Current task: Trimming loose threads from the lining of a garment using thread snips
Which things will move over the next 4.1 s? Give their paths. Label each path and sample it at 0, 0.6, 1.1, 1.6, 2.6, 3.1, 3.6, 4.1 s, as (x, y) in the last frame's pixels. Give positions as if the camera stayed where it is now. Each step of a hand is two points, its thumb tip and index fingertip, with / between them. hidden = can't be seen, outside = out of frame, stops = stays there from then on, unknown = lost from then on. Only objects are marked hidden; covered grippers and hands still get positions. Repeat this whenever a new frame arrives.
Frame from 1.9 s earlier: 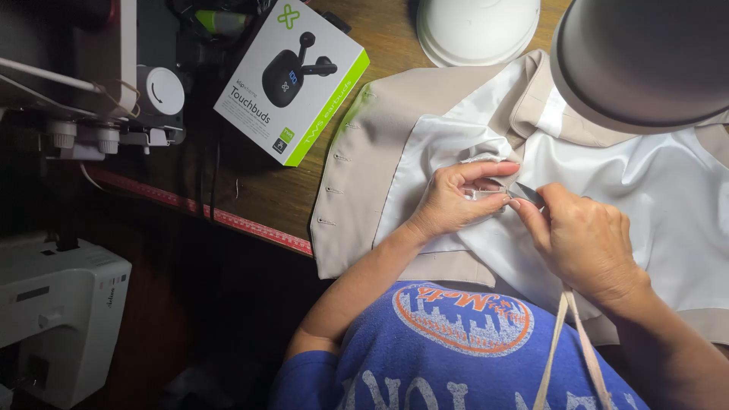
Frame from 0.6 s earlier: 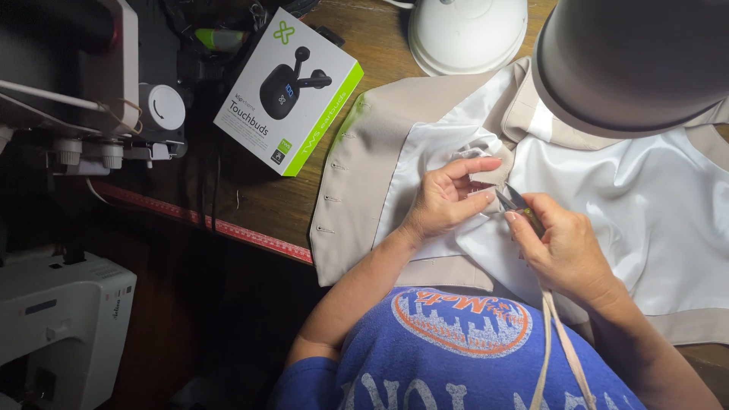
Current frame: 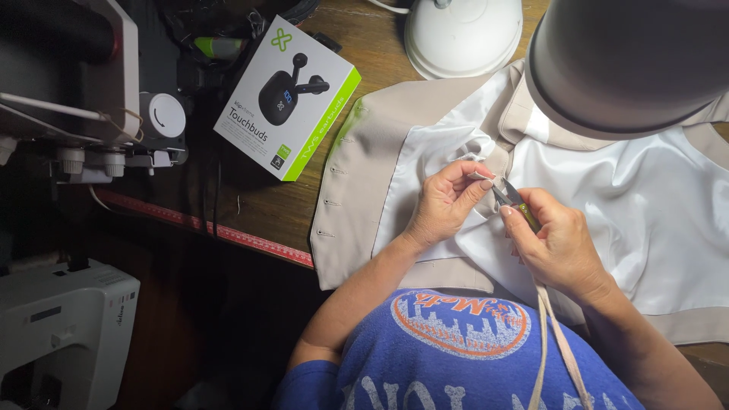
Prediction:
green-handled thread snips: (519, 206) (516, 206) (514, 213) (512, 224) (508, 217) stops
beige vest with white satin lining: (524, 191) (525, 191) (529, 189) (530, 192) stops
left hand: (489, 184)/(489, 176) (484, 179)/(480, 177) (497, 181)/(487, 176) (499, 178)/(491, 176) (495, 173)/(480, 168) (496, 172)/(479, 168) stops
right hand: (507, 211)/(505, 212) (502, 210)/(505, 211) (500, 213)/(499, 211) (527, 199)/(491, 217) (515, 201)/(509, 218) stops

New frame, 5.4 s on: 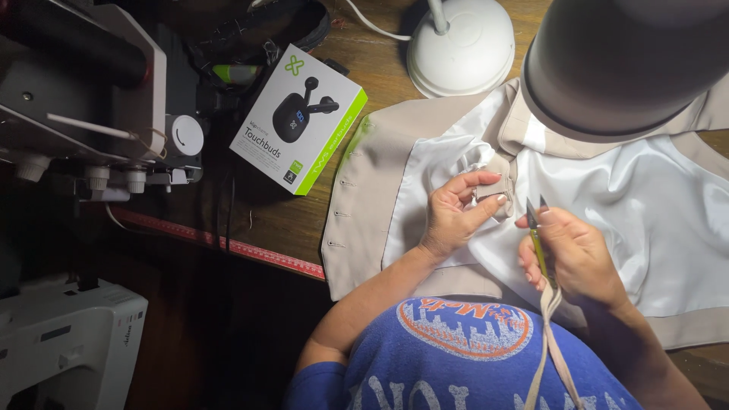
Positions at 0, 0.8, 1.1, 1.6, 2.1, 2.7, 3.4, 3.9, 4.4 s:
green-handled thread snips: (536, 238) (526, 207) (524, 205) (525, 203) (519, 205) (519, 205) (525, 210) (544, 195) (531, 211)
left hand: (502, 200)/(496, 179) (493, 195)/(479, 174) (495, 203)/(470, 181) (502, 207)/(475, 186) (488, 194)/(469, 191) (489, 194)/(464, 187) (497, 205)/(472, 181) (494, 210)/(465, 190) (499, 204)/(467, 187)
right hand: (544, 216)/(520, 225) (514, 206)/(518, 217) (512, 207)/(520, 216) (511, 202)/(523, 212) (509, 206)/(519, 211) (511, 207)/(522, 210) (517, 211)/(521, 213) (536, 192)/(544, 190) (503, 209)/(509, 203)

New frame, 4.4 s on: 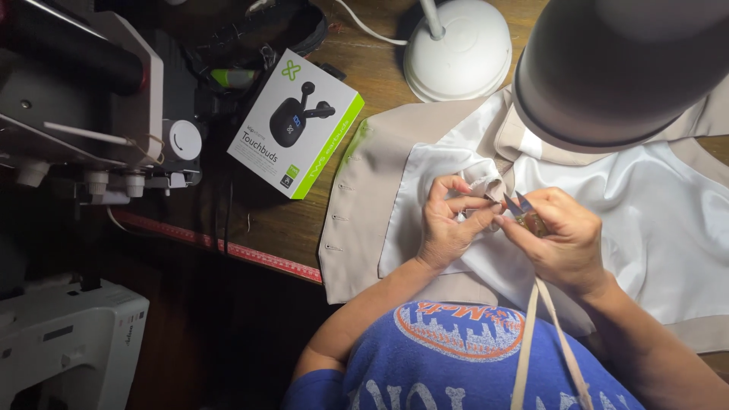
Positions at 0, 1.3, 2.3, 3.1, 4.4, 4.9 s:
green-handled thread snips: (530, 218) (546, 242) (556, 223) (522, 251) (522, 238) (521, 237)
beige vest with white satin lining: (526, 200) (541, 208) (558, 195) (550, 196) stops
left hand: (498, 210)/(466, 192) (499, 212)/(494, 206) (516, 202)/(516, 207) (520, 192)/(523, 190) (519, 194)/(520, 197) (521, 194)/(520, 197)
right hand: (501, 215)/(507, 209) (525, 232)/(523, 222) (533, 213)/(530, 209) (534, 223)/(503, 233) (531, 214)/(511, 225) (530, 215)/(512, 227)

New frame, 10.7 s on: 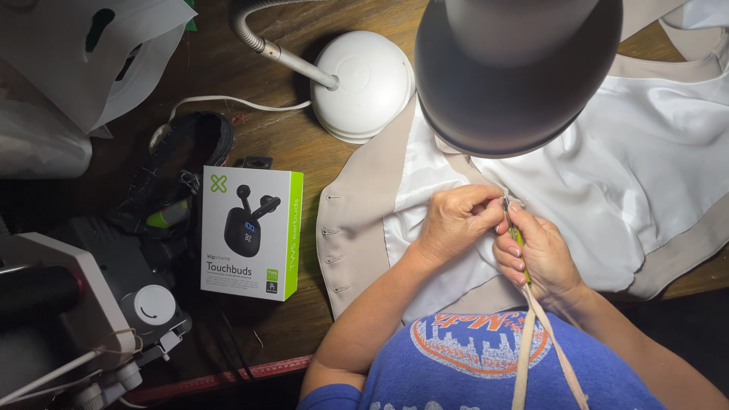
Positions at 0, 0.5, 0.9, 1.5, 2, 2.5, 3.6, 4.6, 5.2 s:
green-handled thread snips: (515, 233) (517, 236) (521, 234) (519, 232) (520, 231) (519, 230) (532, 215) (534, 207) (538, 207)
right hand: (511, 204)/(500, 229) (515, 207)/(500, 232) (520, 204)/(504, 228) (513, 202)/(500, 227) (515, 203)/(501, 228) (514, 202)/(500, 227) (508, 211)/(509, 206) (509, 203)/(511, 198) (512, 204)/(513, 202)

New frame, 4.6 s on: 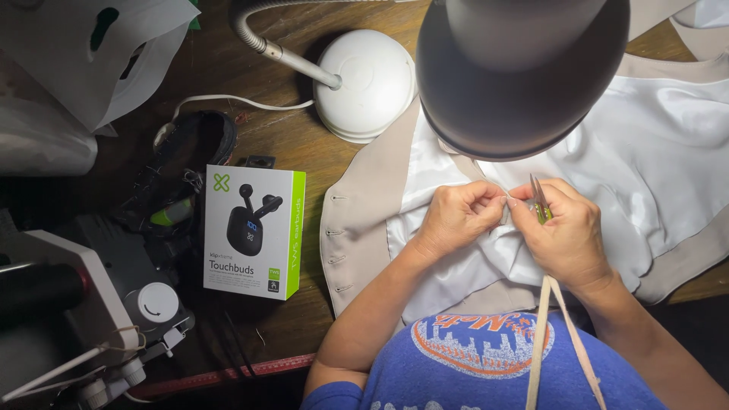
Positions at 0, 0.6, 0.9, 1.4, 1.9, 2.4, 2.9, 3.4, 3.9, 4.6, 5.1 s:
green-handled thread snips: (541, 207) (545, 207) (544, 208) (564, 239) (531, 232) (530, 231) (532, 231) stops
left hand: (501, 200)/(503, 207) (503, 205)/(500, 205) (499, 204)/(496, 207) (501, 196)/(503, 204) (499, 195)/(504, 197) (502, 194)/(510, 193) (502, 197)/(503, 204) (501, 199)/(507, 200) stops
right hand: (515, 202)/(517, 197) (518, 204)/(519, 201) (520, 201)/(518, 201) (567, 202)/(545, 217) (528, 208)/(499, 225) (524, 202)/(502, 223) (523, 204)/(512, 225) stops

